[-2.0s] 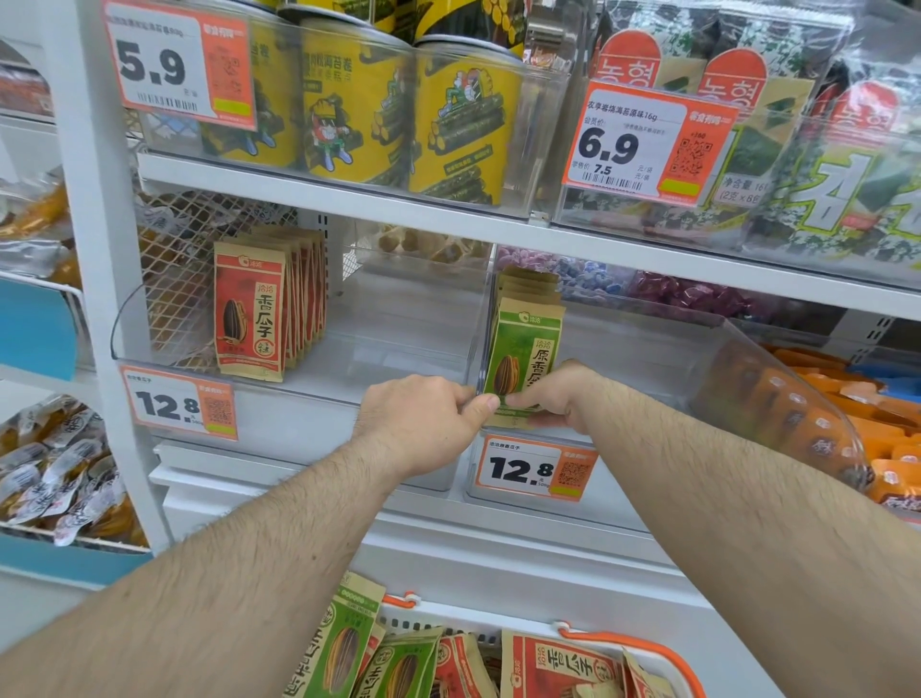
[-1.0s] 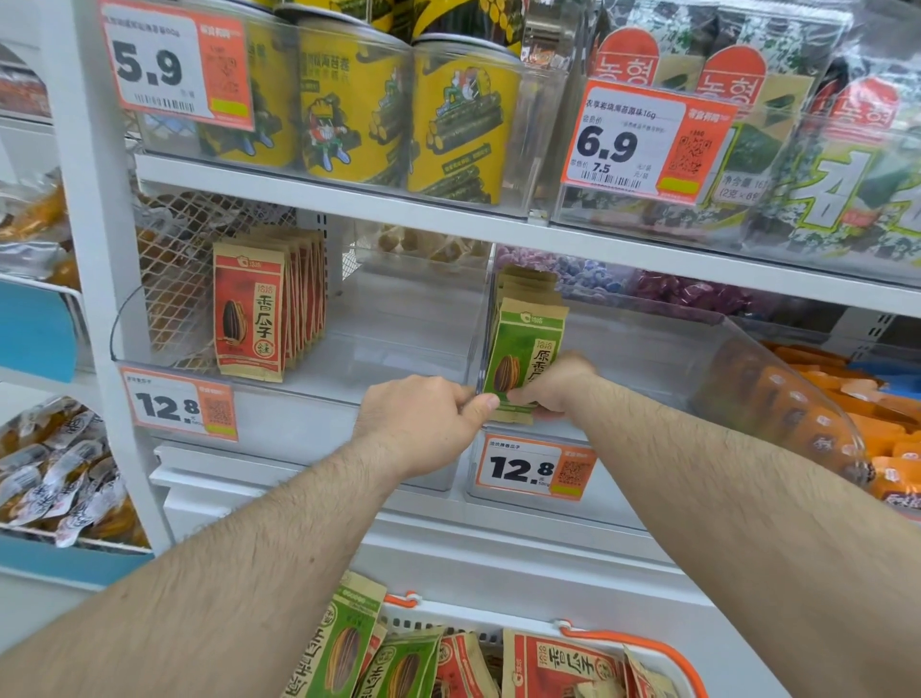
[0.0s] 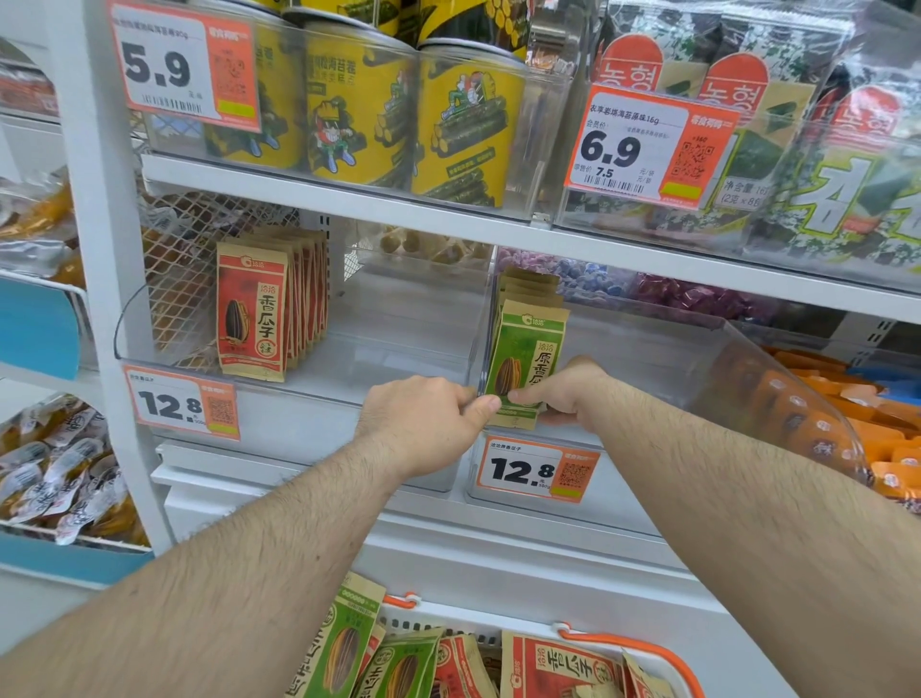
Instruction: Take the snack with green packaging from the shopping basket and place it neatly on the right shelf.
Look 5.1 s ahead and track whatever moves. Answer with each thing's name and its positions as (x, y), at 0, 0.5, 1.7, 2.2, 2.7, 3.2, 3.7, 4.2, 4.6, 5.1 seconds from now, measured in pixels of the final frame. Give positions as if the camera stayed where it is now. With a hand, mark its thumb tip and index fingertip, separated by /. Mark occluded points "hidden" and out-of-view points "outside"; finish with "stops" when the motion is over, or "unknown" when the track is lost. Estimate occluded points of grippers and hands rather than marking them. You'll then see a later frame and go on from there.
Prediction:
green sunflower seed packet: (399, 671) (399, 671) outside (424, 634) (516, 508) (576, 352) (526, 373) stops
left hand: (496, 390)/(483, 396) (498, 388)/(469, 383) outside/(439, 595) (403, 654)/(422, 613) (452, 523)/(464, 498) (497, 401)/(473, 378) stops
right hand: (504, 399)/(529, 390) (549, 373)/(576, 352) outside/(442, 674) (479, 511)/(493, 513) (521, 548)/(519, 532) (581, 374)/(580, 361) (529, 391)/(532, 391) (526, 407)/(542, 403) (522, 423)/(540, 413) (510, 412)/(533, 403)

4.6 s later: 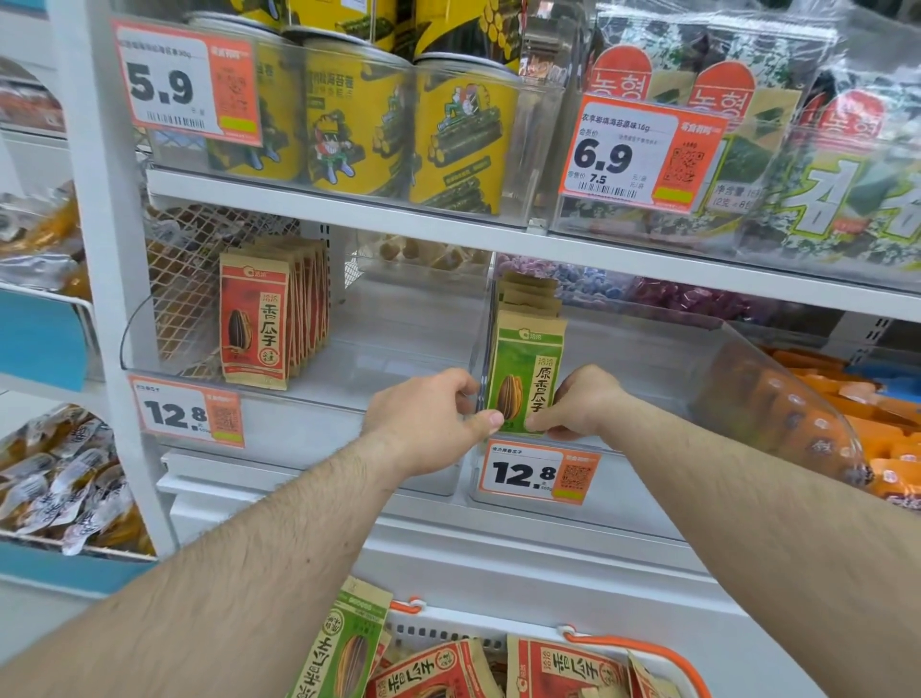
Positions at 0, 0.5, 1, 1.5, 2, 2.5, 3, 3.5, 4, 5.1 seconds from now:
green sunflower seed packet: (524, 374) (525, 375) (530, 378) (527, 373) (529, 374) (527, 370) (533, 401) stops
green sunflower seed packet: (344, 646) (344, 646) (344, 646) (344, 646) (344, 646) (344, 646) (344, 646) (350, 662) (397, 636) (476, 549)
left hand: (500, 405)/(477, 382) (500, 404)/(476, 382) (500, 403)/(477, 382) (500, 404)/(477, 381) (500, 404)/(477, 381) (500, 406)/(476, 383) (365, 538)/(360, 496) (332, 571)/(335, 547) (340, 546)/(317, 512) (488, 637)/(497, 587)
right hand: (523, 426)/(541, 416) (511, 415)/(533, 406) (514, 421)/(533, 407) (510, 412)/(541, 402) (514, 417)/(544, 406) (526, 405)/(578, 407) (433, 609)/(438, 608) (266, 681)/(331, 667) outside/(353, 648) (494, 603)/(499, 566)

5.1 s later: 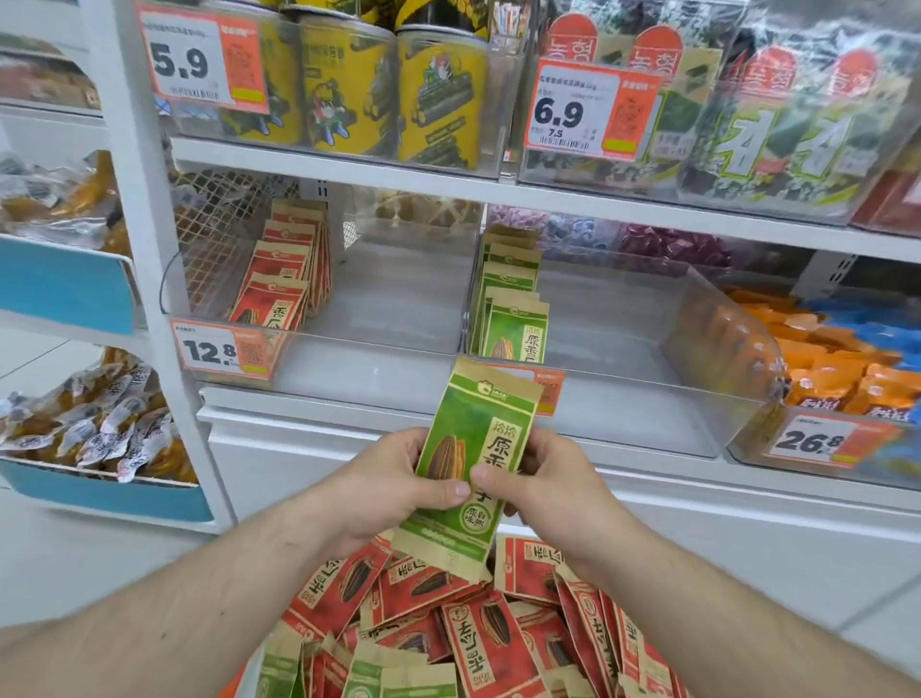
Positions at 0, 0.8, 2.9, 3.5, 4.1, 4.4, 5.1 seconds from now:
green sunflower seed packet: (514, 337) (514, 337) (502, 317) (483, 323) hidden hidden hidden
green sunflower seed packet: (469, 468) (521, 438) (608, 353) (528, 325) (507, 317) (508, 322) (508, 334)
left hand: (469, 497)/(477, 465) (494, 305)/(502, 332) (496, 291)/(499, 266) (488, 287)/(489, 263) (499, 302)/(490, 297) (505, 300)/(490, 298) (485, 271)/(481, 300)
right hand: (473, 473)/(477, 448) (535, 433)/(530, 415) (615, 364)/(615, 342) (537, 328)/(538, 322) (493, 348)/(501, 332) (498, 358)/(498, 337) (500, 372)/(504, 362)

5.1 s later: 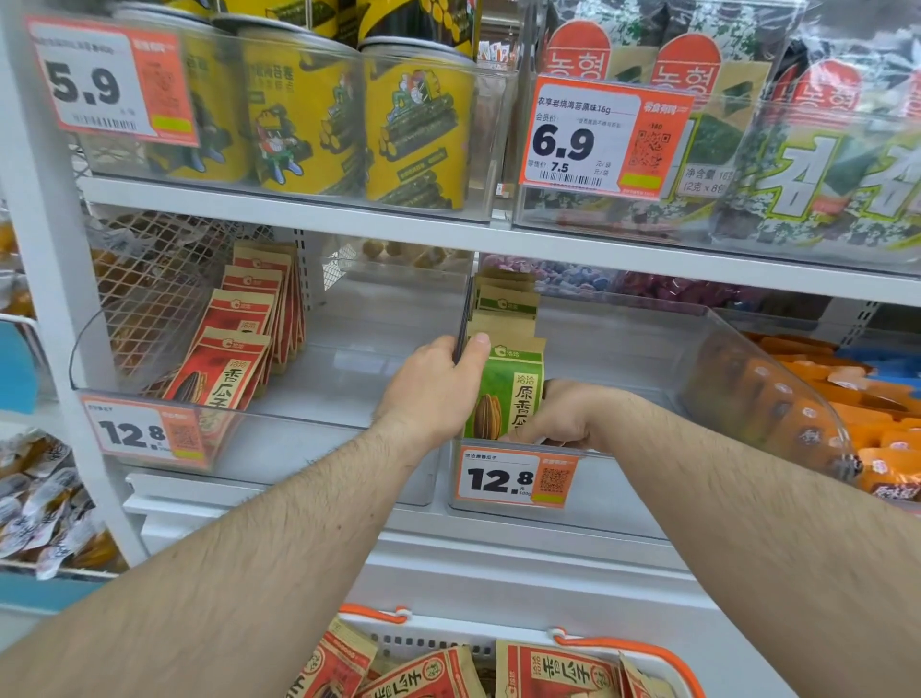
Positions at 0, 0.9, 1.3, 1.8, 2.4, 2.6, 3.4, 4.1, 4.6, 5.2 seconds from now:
green sunflower seed packet: hidden outside outside outside (427, 635) (428, 672) (559, 366) (501, 409) (503, 420) (483, 444)
left hand: (476, 328)/(472, 360) (409, 570)/(411, 515) (400, 666)/(406, 618) (418, 673)/(401, 660) (355, 532)/(344, 493) (385, 517)/(372, 478) (452, 420)/(434, 438) (453, 419)/(432, 450) (455, 410)/(440, 431) (335, 628)/(327, 640)
right hand: (497, 446)/(501, 431) outside outside outside (503, 691)/(464, 646) (513, 689)/(489, 615) (558, 379)/(558, 351) (511, 454)/(519, 436) (502, 430)/(542, 428) outside

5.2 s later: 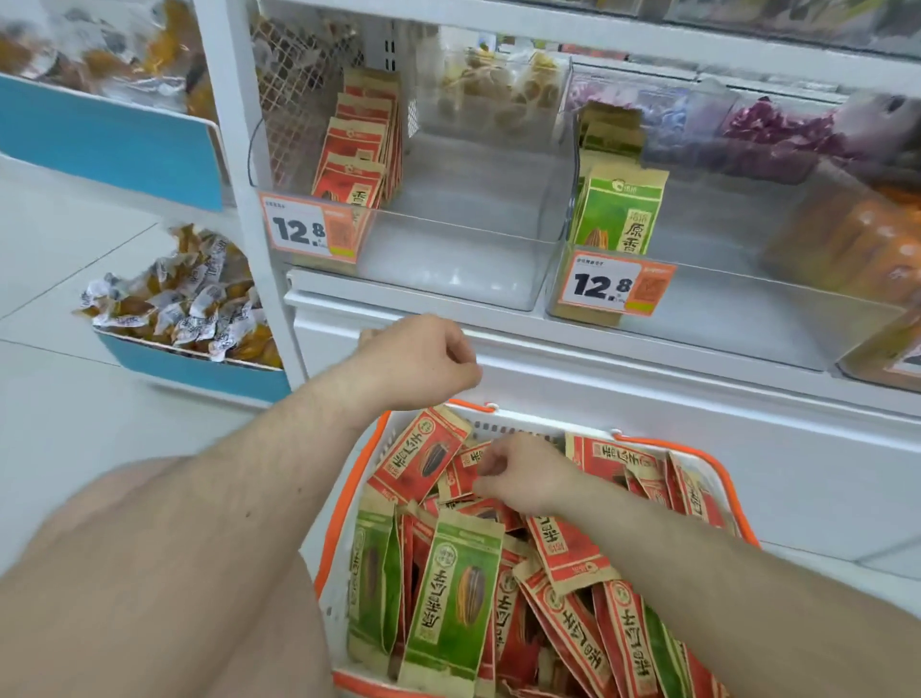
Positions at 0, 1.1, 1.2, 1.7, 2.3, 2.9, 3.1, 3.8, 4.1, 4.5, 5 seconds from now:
green sunflower seed packet: (453, 600) (540, 366) (537, 359) (578, 387) (642, 181) (620, 229) stops
green sunflower seed packet: (373, 579) (373, 579) (373, 579) (373, 579) (373, 579) (373, 579) (373, 579) (402, 486) (520, 369) (547, 327) (594, 325)
left hand: (479, 366)/(472, 374) (523, 371)/(498, 428) (527, 372)/(517, 405) (541, 393)/(559, 355) (538, 340)/(530, 324) (522, 361)/(512, 342) (468, 370)/(481, 348) (433, 365)/(444, 343) (473, 364)/(415, 360) (515, 346)/(499, 349) (529, 343)/(514, 318)
right hand: (474, 484)/(481, 483) (600, 387)/(608, 393) (597, 390)/(607, 394) (578, 371)/(576, 347) (659, 164)/(658, 144) (639, 232)/(663, 212) (494, 381)/(491, 383) (469, 439)/(465, 446) (587, 380)/(581, 374) (545, 405)/(543, 373) (577, 342)/(582, 310)

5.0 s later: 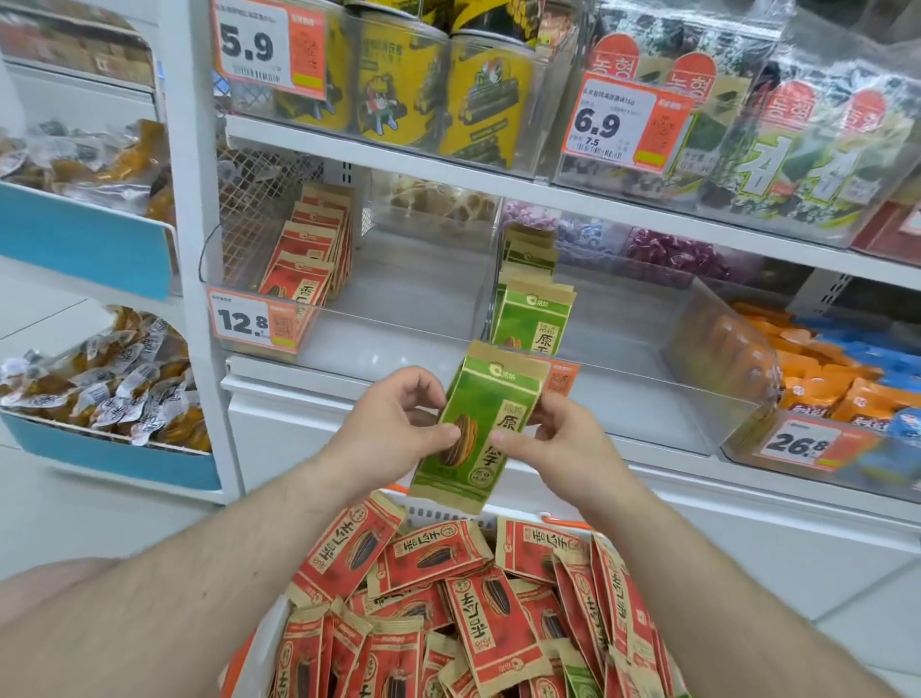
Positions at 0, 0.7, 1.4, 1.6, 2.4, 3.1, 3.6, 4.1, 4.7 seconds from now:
green sunflower seed packet: (479, 429) (544, 296) (532, 319) (527, 315) (526, 318) (531, 315) (531, 322) (532, 325) (550, 334)
left hand: (452, 432)/(436, 410) (492, 321)/(474, 304) (519, 330)/(488, 311) (516, 334)/(488, 320) (511, 331)/(506, 256) (516, 338)/(509, 266) (510, 335)/(515, 265) (518, 337)/(516, 271) (556, 374)/(530, 298)
right hand: (492, 432)/(497, 403) (556, 315)/(555, 305) (531, 356)/(524, 330) (540, 361)/(526, 332) (565, 245)/(511, 287) (539, 357)/(532, 352) (516, 352)/(523, 344) (534, 351)/(543, 338) (591, 358)/(598, 322)

